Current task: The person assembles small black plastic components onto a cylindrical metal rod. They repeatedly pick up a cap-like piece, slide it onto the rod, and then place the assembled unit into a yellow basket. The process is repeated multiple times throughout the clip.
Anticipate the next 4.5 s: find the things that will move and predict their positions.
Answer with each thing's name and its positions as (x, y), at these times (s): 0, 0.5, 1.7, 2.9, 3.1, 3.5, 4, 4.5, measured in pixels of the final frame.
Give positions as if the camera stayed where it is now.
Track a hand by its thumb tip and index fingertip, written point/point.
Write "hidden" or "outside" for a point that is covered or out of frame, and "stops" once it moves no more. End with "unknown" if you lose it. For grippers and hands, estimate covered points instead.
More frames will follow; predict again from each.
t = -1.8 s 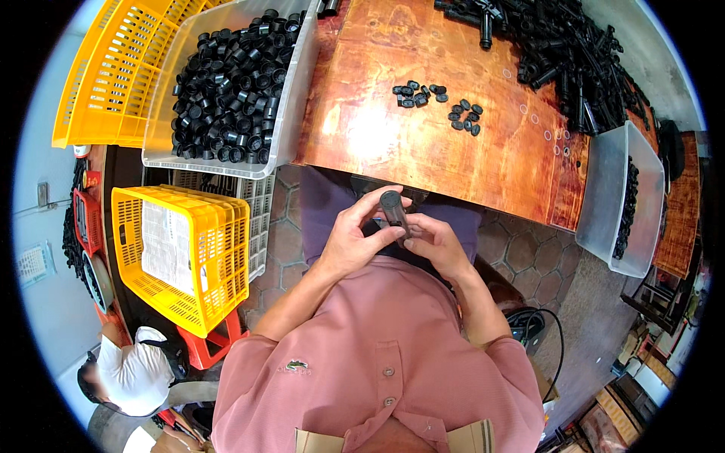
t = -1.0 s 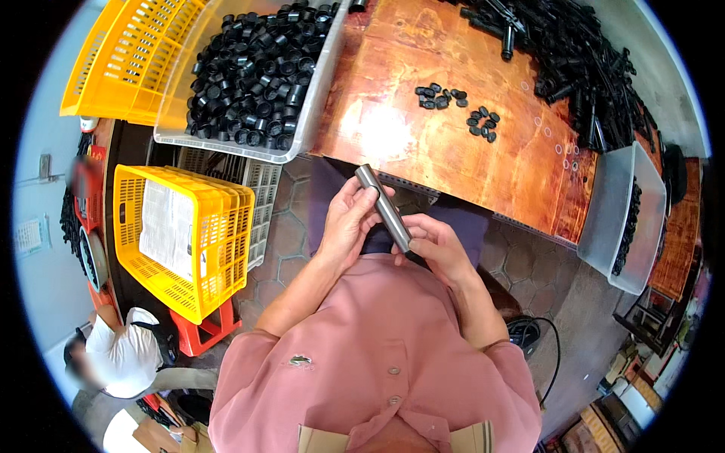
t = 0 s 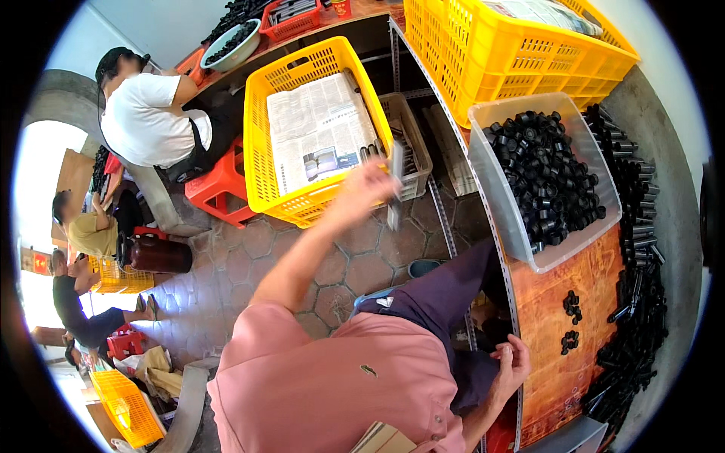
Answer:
metal tube with black end caps: (395, 185) (352, 154) (372, 154) hidden hidden hidden hidden hidden
long black plastic insert: hidden hidden hidden (611, 307) (613, 308) (579, 360) (551, 353) (549, 353)
left hand: (400, 184)/(391, 164) (356, 151)/(352, 155) (367, 93)/(364, 89) (619, 299)/(631, 301) (622, 300)/(628, 302) (585, 358)/(591, 350) (629, 228)/(628, 210) (622, 200)/(617, 196)
right hand: (507, 346)/(509, 335) (495, 362)/(497, 356) (513, 364)/(512, 360) (541, 356)/(542, 358) (540, 355)/(542, 357) (545, 371)/(561, 382) (543, 361)/(552, 357) (542, 361)/(553, 358)

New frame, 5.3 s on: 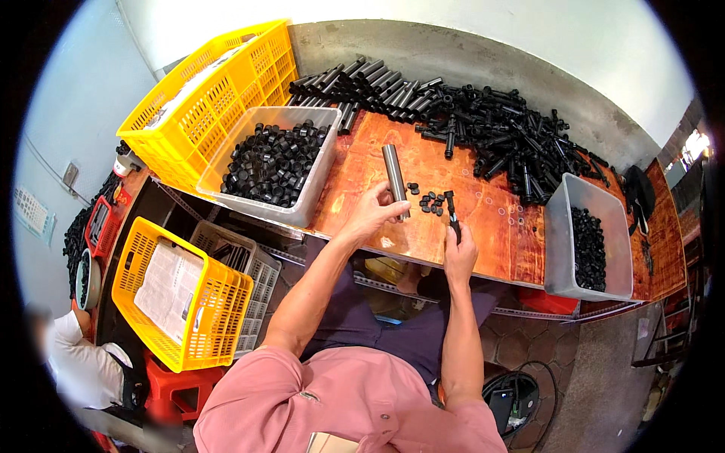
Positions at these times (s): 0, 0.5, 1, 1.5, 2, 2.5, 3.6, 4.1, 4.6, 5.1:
long black plastic insert: (453, 216) (445, 222) (445, 224) (443, 246) (422, 251) (414, 264) (409, 273) (402, 274) (404, 269) (408, 267)
metal tube with oval slot: (395, 181) (387, 175) (392, 170) (390, 205) (384, 205) (390, 209) (392, 219) (381, 221) (385, 213) (393, 202)
left hand: (407, 204)/(407, 190) (388, 178)/(401, 173) (385, 164)/(400, 165) (383, 198)/(399, 196) (373, 199)/(391, 196) (382, 204)/(396, 200) (386, 217)/(402, 212) (376, 219)/(387, 214) (393, 233)/(400, 223) (406, 241)/(405, 221)
right hand: (451, 228)/(453, 225) (446, 233)/(449, 227) (445, 234)/(450, 228) (448, 250)/(431, 248) (428, 263)/(414, 260) (418, 277)/(419, 269) (407, 278)/(410, 274) (402, 280)/(406, 275) (405, 274)/(408, 267) (410, 286)/(416, 267)

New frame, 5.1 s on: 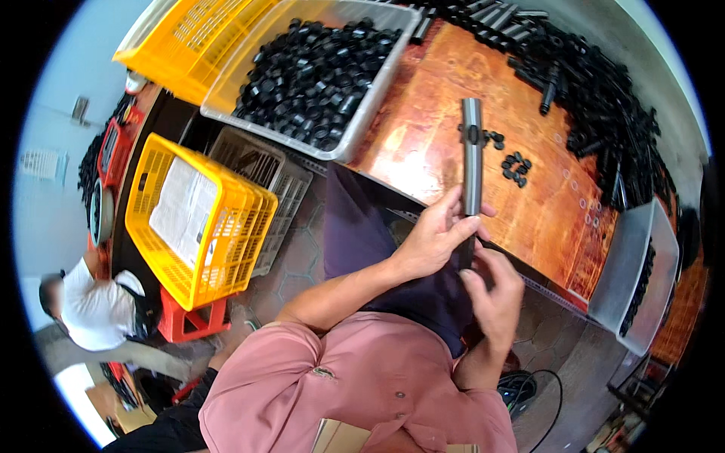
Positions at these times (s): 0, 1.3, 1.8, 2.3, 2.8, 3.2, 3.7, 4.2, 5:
long black plastic insert: (468, 243) (444, 257) (447, 247) (450, 254) (449, 254) (449, 254) (445, 256) (454, 264) (463, 213)
metal tube with oval slot: (472, 157) (505, 201) (502, 200) (507, 202) (505, 201) (505, 202) (504, 203) (496, 208) (442, 144)
left hand: (480, 219)/(481, 186) (469, 239)/(483, 231) (465, 242)/(477, 227) (470, 240)/(483, 228) (468, 235)/(482, 225) (465, 236)/(480, 225) (468, 214)/(484, 232) (478, 217)/(492, 242) (417, 101)/(445, 113)
right hand: (465, 271)/(479, 247) (530, 180)/(534, 157) (536, 175)/(530, 157) (537, 175)/(531, 158) (536, 174)/(529, 158) (535, 177)/(529, 160) (531, 176)/(526, 159) (521, 180)/(514, 157) (481, 226)/(485, 204)

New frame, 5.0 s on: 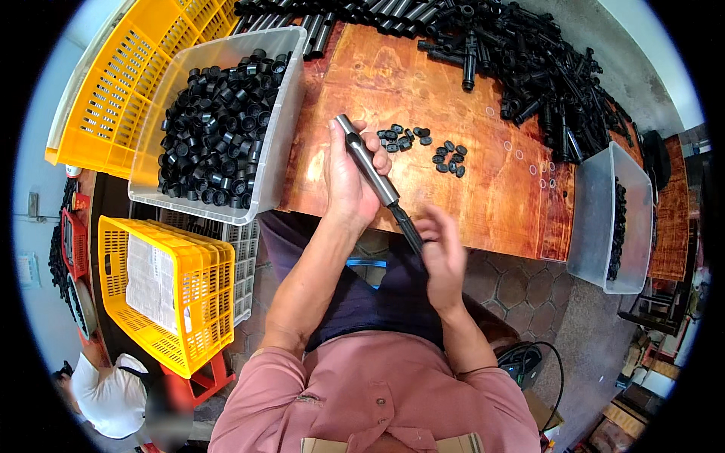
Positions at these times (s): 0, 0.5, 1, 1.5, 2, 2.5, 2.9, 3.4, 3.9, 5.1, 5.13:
long black plastic insert: (406, 225) (416, 237) (428, 244) (431, 248) (433, 243) (434, 242) (427, 247) (431, 244) (421, 237) stops
metal tube with oval slot: (367, 160) (374, 176) (384, 180) (396, 193) (397, 191) (398, 190) (401, 188) (403, 186) (387, 179) stops
left hand: (330, 123)/(363, 126) (337, 138)/(368, 146) (351, 139)/(378, 150) (373, 154)/(385, 164) (376, 159)/(389, 157) (378, 162)/(393, 154) (381, 157)/(404, 149) (383, 156)/(396, 155) (366, 149)/(382, 144) stops
right hand: (427, 235)/(427, 209) (497, 245)/(484, 196) (498, 221)/(468, 185) (494, 219)/(468, 184) (494, 204)/(457, 179) (491, 200)/(454, 179) (484, 205)/(449, 183) (474, 202)/(441, 188) (407, 246)/(412, 228) (434, 233)/(441, 215) (446, 229)/(445, 213)

